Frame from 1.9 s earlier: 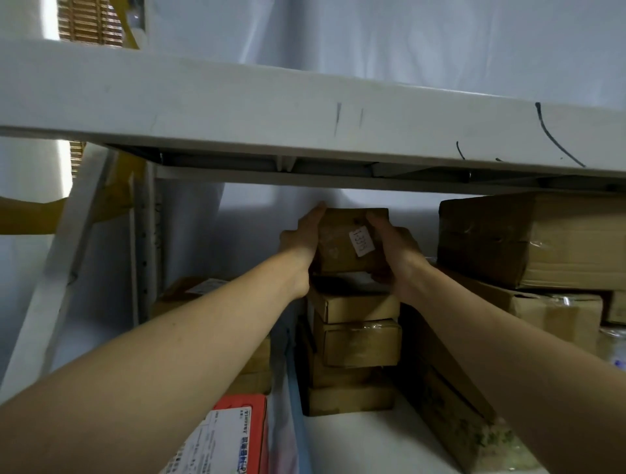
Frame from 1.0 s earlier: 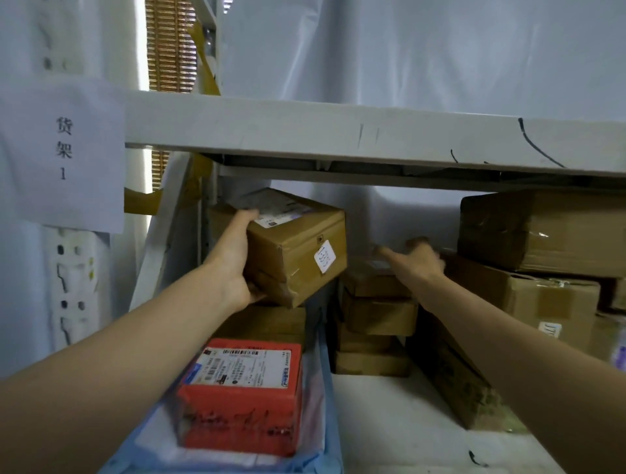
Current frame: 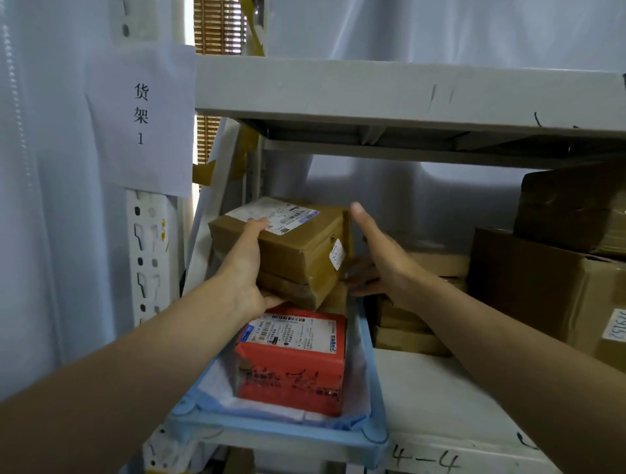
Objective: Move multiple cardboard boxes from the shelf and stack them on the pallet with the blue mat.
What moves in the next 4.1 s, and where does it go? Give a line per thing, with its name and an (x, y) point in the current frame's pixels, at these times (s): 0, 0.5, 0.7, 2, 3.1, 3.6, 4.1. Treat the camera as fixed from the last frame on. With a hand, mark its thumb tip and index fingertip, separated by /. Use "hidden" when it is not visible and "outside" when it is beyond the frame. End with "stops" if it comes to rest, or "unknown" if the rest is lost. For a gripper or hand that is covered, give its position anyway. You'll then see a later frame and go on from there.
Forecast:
thick cardboard box with shipping label and small sticker: (286, 250) (299, 298) (306, 303) stops
thin flat cardboard box: (435, 262) (435, 262) (435, 262) (413, 206) (332, 193) (313, 211) (324, 225)
long cardboard box with white wraparound label: (452, 285) (452, 285) (452, 285) (452, 285) (452, 285) (415, 277) (410, 275)
left hand: (277, 222)/(274, 243) (278, 238)/(231, 235) (315, 252)/(309, 237) (361, 234)/(347, 238) (328, 179)/(321, 188) (317, 202)/(311, 205) (318, 210)/(302, 210)
right hand: (347, 208)/(348, 237) (336, 258)/(326, 287) (347, 252)/(344, 280) (464, 206)/(475, 214) (403, 211)/(414, 220) (380, 284)/(417, 251) (386, 277)/(416, 257)

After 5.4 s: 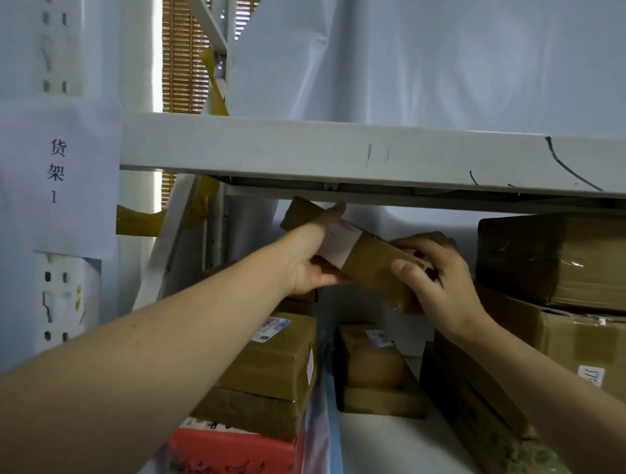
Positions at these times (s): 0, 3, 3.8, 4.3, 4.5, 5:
long cardboard box with white wraparound label: (357, 254) (257, 258) (274, 269) stops
small oblong cardboard box: (370, 356) (370, 356) (370, 356) (363, 359) (362, 357) (403, 314)
left hand: (352, 213)/(341, 232) (224, 260)/(220, 263) (245, 229)/(204, 225) (346, 281)/(344, 281) (337, 292)/(339, 296) (354, 284)/(351, 288)
right hand: (391, 258)/(388, 252) (323, 243)/(321, 260) (353, 271)/(351, 280) (328, 353)/(386, 334) (336, 357)/(384, 337) (435, 303)/(412, 314)

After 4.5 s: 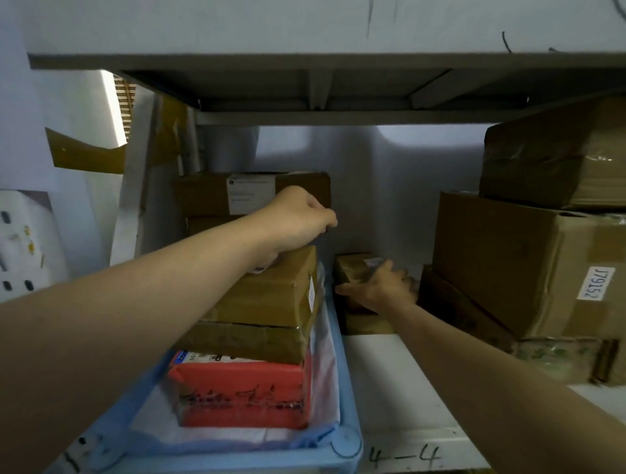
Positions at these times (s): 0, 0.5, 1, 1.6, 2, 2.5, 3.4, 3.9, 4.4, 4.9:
small oblong cardboard box: (364, 281) (403, 234) (418, 189) (264, 211) (247, 237) (228, 251) stops
wide flat cardboard box with shipping label: (370, 323) (370, 323) (370, 323) (370, 323) (370, 323) (371, 301) (402, 277) (462, 211) (471, 144) (262, 120)
left hand: (334, 216)/(336, 222) (352, 207)/(349, 212) (390, 125)/(348, 150) (216, 159)/(216, 167) (190, 185)/(177, 194) (328, 223)/(318, 216) (315, 215)/(307, 187) (427, 193)/(370, 153) (390, 158)/(372, 165) (254, 89)/(243, 141)
right hand: (335, 286)/(382, 263) (437, 222)/(412, 237) (462, 193)/(434, 201) (367, 167)/(344, 178) (371, 223)/(367, 228) (334, 305)/(386, 276) (385, 248)/(390, 266) (416, 226)/(413, 223) (472, 164)/(476, 138) (363, 148)/(365, 154)

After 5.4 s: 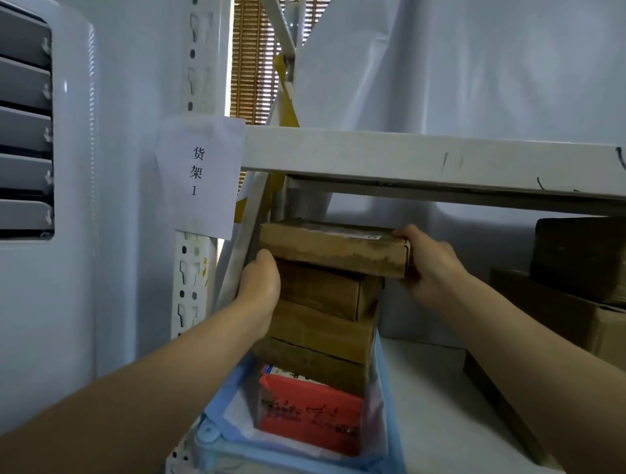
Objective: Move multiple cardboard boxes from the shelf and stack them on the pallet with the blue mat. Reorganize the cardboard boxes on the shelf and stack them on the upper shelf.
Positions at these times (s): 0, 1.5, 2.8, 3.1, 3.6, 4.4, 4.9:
wide flat cardboard box with shipping label: (335, 247) (324, 256) (306, 251) stops
taped brown cardboard box: (581, 259) (581, 259) (581, 259) (581, 259) (581, 259) (614, 261) outside
left hand: (263, 255)/(282, 266) (270, 255)/(249, 261) (335, 323)/(342, 317) (451, 334)/(457, 334) outside/(572, 248) outside/(625, 251) outside
right hand: (390, 232)/(393, 238) (384, 240)/(376, 251) (445, 313)/(428, 322) (545, 321)/(527, 332) outside outside outside

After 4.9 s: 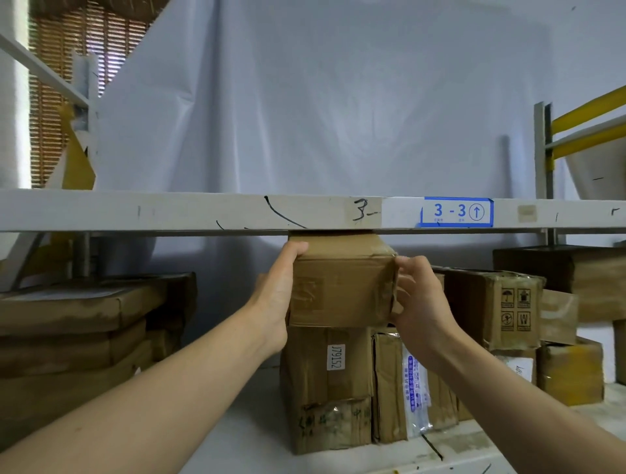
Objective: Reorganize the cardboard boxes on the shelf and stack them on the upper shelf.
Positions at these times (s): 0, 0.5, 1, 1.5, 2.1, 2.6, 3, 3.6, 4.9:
taped brown cardboard box: (341, 281) (283, 287) (218, 313) (207, 338) (218, 358) (223, 357) (229, 357) (236, 382) (191, 101)
large cardboard box with J79152 sticker: (331, 362) (331, 362) (331, 362) (331, 362) (319, 343) (319, 337) (327, 346) (369, 379) (551, 156)
left hand: (311, 244)/(311, 268) (226, 251)/(242, 275) (127, 314)/(185, 323) (117, 361)/(176, 357) (140, 370)/(190, 370) (145, 369)/(193, 370) (149, 390)/(199, 377) (131, 427)/(204, 416) (5, 116)/(131, 126)
right hand: (395, 260)/(376, 264) (341, 246)/(309, 261) (276, 280)/(258, 287) (305, 320)/(334, 305) (285, 333)/(366, 292) (294, 325)/(366, 293) (296, 362)/(384, 318) (338, 404)/(454, 359) outside

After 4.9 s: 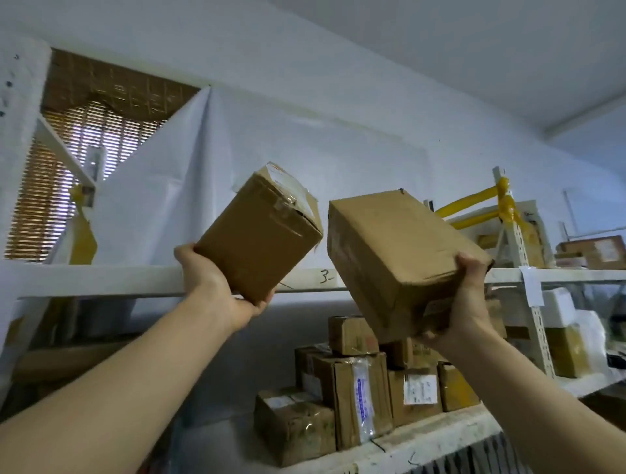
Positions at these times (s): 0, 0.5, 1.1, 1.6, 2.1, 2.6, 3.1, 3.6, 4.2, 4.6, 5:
taped brown cardboard box: (260, 233) (164, 224) (150, 224) (130, 229) (104, 231) (102, 232) (94, 227) (94, 227) (94, 227) hidden hidden
large cardboard box with J79152 sticker: (406, 264) (292, 229) (223, 225) (198, 229) (173, 231) (176, 233) (172, 232) (172, 232) (172, 232) hidden hidden
low cardboard box with green print: (293, 425) (293, 425) (293, 425) (293, 425) (293, 425) (293, 425) (293, 425) (293, 425) (293, 425) (306, 403) (294, 402)
left hand: (200, 247)/(241, 247) (82, 217)/(130, 229) (83, 230)/(88, 232) (99, 239)/(74, 211) (76, 251)/(48, 219) (81, 246)/(53, 227) (112, 248)/(87, 225) (229, 306)/(221, 290) (279, 406)/(262, 420) (290, 404)/(280, 431) (290, 406)/(287, 426)
right hand: (452, 248)/(447, 284) (321, 204)/(343, 238) (197, 193)/(262, 191) (173, 213)/(227, 194) (161, 240)/(194, 217) (170, 246)/(195, 226) (174, 248)/(199, 225) (270, 299)/(278, 278) (330, 404)/(326, 389) (314, 414)/(314, 408) (310, 417)/(307, 406)

